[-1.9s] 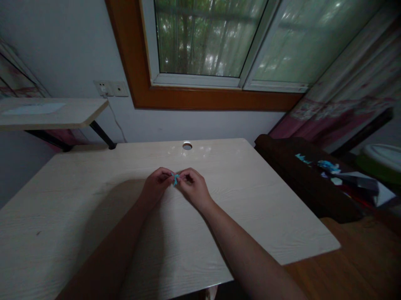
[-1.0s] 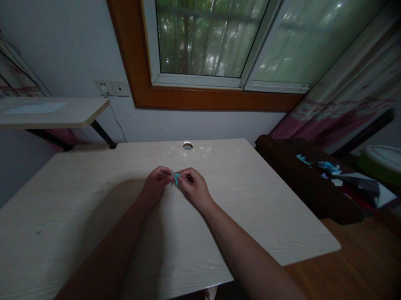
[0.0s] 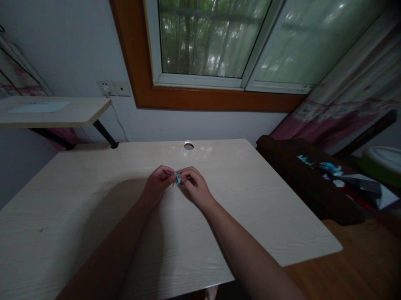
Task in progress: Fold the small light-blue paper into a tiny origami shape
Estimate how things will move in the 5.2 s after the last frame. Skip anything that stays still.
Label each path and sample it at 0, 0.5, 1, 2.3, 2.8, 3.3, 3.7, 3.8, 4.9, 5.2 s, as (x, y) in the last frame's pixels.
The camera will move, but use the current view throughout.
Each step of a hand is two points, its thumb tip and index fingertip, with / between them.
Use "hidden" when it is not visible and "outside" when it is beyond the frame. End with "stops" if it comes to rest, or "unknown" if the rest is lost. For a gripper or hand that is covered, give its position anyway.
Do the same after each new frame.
left hand: (177, 176)/(173, 173) (177, 177)/(175, 176) (177, 176)/(176, 178) (178, 178)/(177, 179) (178, 178)/(177, 178) (176, 175)/(175, 179) (176, 177)/(176, 182) (176, 177)/(177, 181) (177, 177)/(176, 177) (177, 176)/(176, 178)
right hand: (182, 178)/(179, 179) (179, 179)/(182, 178) (180, 178)/(185, 176) (180, 177)/(186, 170) (180, 178)/(184, 172) (180, 177)/(181, 175) (180, 180)/(179, 182) (180, 180)/(180, 183) (181, 177)/(180, 179) (181, 176)/(180, 178)

